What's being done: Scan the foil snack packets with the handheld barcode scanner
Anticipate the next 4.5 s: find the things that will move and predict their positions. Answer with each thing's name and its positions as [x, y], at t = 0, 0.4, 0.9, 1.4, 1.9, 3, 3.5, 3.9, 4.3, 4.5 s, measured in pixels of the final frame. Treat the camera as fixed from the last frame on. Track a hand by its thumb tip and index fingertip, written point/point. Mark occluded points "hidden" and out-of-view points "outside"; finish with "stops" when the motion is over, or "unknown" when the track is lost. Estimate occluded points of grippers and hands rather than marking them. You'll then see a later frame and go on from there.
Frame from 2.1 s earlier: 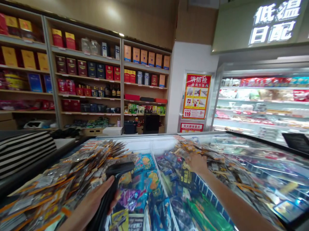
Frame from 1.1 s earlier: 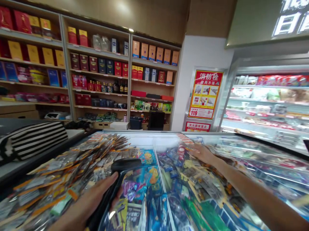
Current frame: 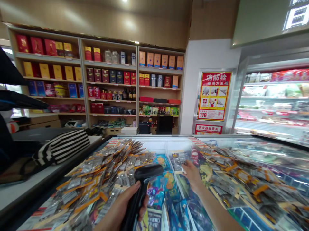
black and yellow barcode scanner: [139, 194] [139, 197] [139, 186] [141, 194] [141, 196] [139, 197] [134, 192] [116, 181] [120, 182] [129, 187]
foil snack packet with orange edge: [180, 161] [182, 170] [177, 175] [179, 166] [179, 161] [178, 164] [179, 163] [159, 162] hidden hidden
left hand: [142, 184]/[148, 199] [142, 184]/[148, 199] [141, 173]/[148, 181] [143, 180]/[150, 200] [143, 184]/[148, 205] [141, 181]/[150, 190] [138, 177]/[144, 193] [124, 164]/[123, 176] [130, 169]/[128, 176] [135, 173]/[135, 182]
right hand: [182, 165]/[180, 160] [187, 165]/[187, 166] [182, 176]/[175, 168] [182, 173]/[182, 171] [182, 166]/[183, 162] [179, 169]/[180, 165] [182, 167]/[181, 162] [163, 159]/[162, 159] [176, 167]/[177, 164] [205, 175]/[207, 175]

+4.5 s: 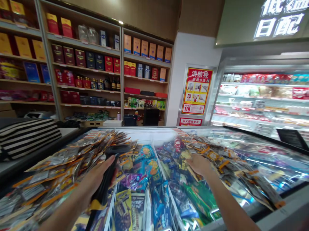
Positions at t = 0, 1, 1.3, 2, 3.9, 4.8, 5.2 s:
black and yellow barcode scanner: [109, 172] [118, 178] [119, 178] [123, 187] [121, 186] [116, 180] [117, 179]
foil snack packet with orange edge: [194, 171] [166, 159] [167, 164] [168, 148] [165, 150] stops
left hand: [117, 158]/[116, 168] [125, 163]/[129, 179] [124, 163]/[129, 175] [128, 170]/[131, 183] [126, 167]/[133, 178] [120, 166]/[125, 187] [120, 165]/[127, 179]
right hand: [185, 158]/[186, 158] [167, 158]/[168, 153] [169, 161]/[171, 161] [170, 150]/[171, 148] [167, 153]/[167, 151] stops

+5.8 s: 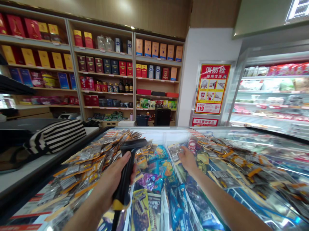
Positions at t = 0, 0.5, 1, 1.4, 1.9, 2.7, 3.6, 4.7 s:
black and yellow barcode scanner: [127, 168] [127, 168] [135, 173] [137, 176] [148, 184] [128, 168] [140, 177] [145, 182]
foil snack packet with orange edge: [175, 152] [162, 152] hidden hidden hidden hidden hidden hidden
foil snack packet with orange edge: hidden hidden [212, 171] [195, 165] [183, 153] [174, 152] hidden hidden
foil snack packet with orange edge: hidden hidden hidden hidden hidden hidden [190, 153] [182, 152]
left hand: [132, 155]/[137, 162] [133, 154]/[135, 164] [145, 164]/[144, 173] [144, 164]/[147, 176] [150, 170]/[155, 188] [134, 155]/[136, 168] [146, 163]/[148, 178] [148, 168]/[153, 187]
right hand: [179, 152]/[179, 147] [163, 155]/[166, 150] [207, 173]/[205, 171] [195, 164]/[203, 167] [185, 154]/[186, 150] [175, 150]/[179, 145] [187, 160]/[189, 156] [186, 156]/[186, 153]

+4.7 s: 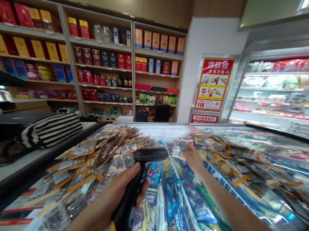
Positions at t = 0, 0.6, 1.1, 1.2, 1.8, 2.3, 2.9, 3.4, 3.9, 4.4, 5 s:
black and yellow barcode scanner: [137, 180] [138, 181] [135, 179] [135, 179] [114, 161] [121, 164] [137, 170] [143, 177] [136, 176] [134, 187] [150, 203]
foil snack packet with orange edge: [180, 148] [178, 149] [176, 149] [176, 149] [155, 146] hidden hidden hidden hidden hidden hidden
foil snack packet with orange edge: hidden hidden hidden hidden hidden hidden [195, 145] [183, 171] [176, 167] [180, 156] [187, 152]
left hand: [142, 165]/[146, 185] [141, 169]/[147, 188] [141, 165]/[146, 188] [141, 165]/[145, 187] [122, 149]/[123, 160] [128, 151]/[128, 164] [143, 156]/[144, 171] [149, 160]/[152, 173] [141, 160]/[144, 174] [138, 166]/[144, 179] [154, 178]/[161, 195]
right hand: [183, 152]/[184, 149] [182, 153]/[182, 150] [180, 154]/[180, 151] [180, 154]/[181, 151] [156, 143]/[161, 143] [201, 158]/[204, 155] [191, 147]/[187, 144] [186, 151]/[187, 148] [183, 166]/[184, 166] [181, 158]/[181, 153] [186, 155]/[186, 151]

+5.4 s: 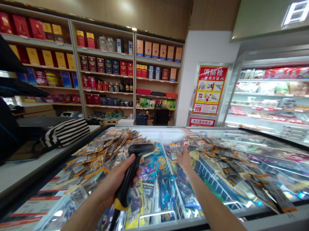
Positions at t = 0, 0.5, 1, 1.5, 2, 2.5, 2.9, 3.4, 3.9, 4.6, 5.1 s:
black and yellow barcode scanner: [131, 171] [115, 169] [131, 164] [136, 168] [137, 177] [141, 176] [142, 174] [134, 170] [145, 174] [119, 166] [133, 157]
foil snack packet with orange edge: [176, 151] [151, 147] hidden hidden hidden hidden hidden hidden hidden hidden hidden
foil snack packet with orange edge: hidden hidden [188, 142] [176, 153] [175, 151] [176, 150] [176, 150] [176, 150] [177, 150] [162, 152] [156, 143]
left hand: [136, 158]/[139, 166] [121, 157]/[124, 163] [136, 155]/[138, 165] [139, 158]/[143, 168] [141, 161]/[144, 174] [145, 161]/[149, 171] [146, 159]/[150, 172] [139, 156]/[145, 164] [148, 158]/[156, 167] [125, 155]/[127, 161] [136, 148]/[137, 159]
right hand: [177, 153]/[179, 147] [155, 144]/[156, 142] [183, 146]/[185, 145] [179, 153]/[184, 155] [175, 154]/[176, 149] [174, 155]/[176, 150] [175, 155]/[177, 151] [175, 155]/[177, 150] [175, 155]/[177, 151] [164, 149]/[168, 145] [160, 137]/[160, 140]

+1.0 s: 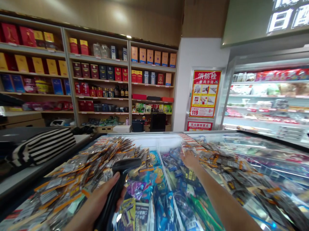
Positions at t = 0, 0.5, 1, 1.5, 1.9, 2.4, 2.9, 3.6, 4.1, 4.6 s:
black and yellow barcode scanner: [115, 191] [119, 198] [118, 214] [123, 213] [125, 211] [114, 204] [128, 210] [97, 196] [117, 180] [122, 177]
foil snack packet with orange edge: [186, 151] [174, 165] [172, 163] [173, 163] [173, 162] [173, 162] [174, 162] [158, 164] [151, 154] hidden
left hand: [122, 176]/[125, 191] [125, 181]/[129, 196] [125, 188]/[129, 208] [129, 189]/[136, 202] [131, 186]/[137, 206] [123, 182]/[131, 193] [134, 184]/[145, 196] [106, 178]/[110, 186] [122, 168]/[124, 180] [126, 169]/[129, 185]
right hand: [181, 156]/[183, 154] [177, 165]/[182, 167] [172, 167]/[173, 161] [171, 168]/[173, 162] [172, 168]/[174, 163] [173, 168]/[174, 162] [173, 169]/[175, 163] [160, 161]/[165, 155] [155, 147]/[156, 150] [181, 153]/[182, 152]

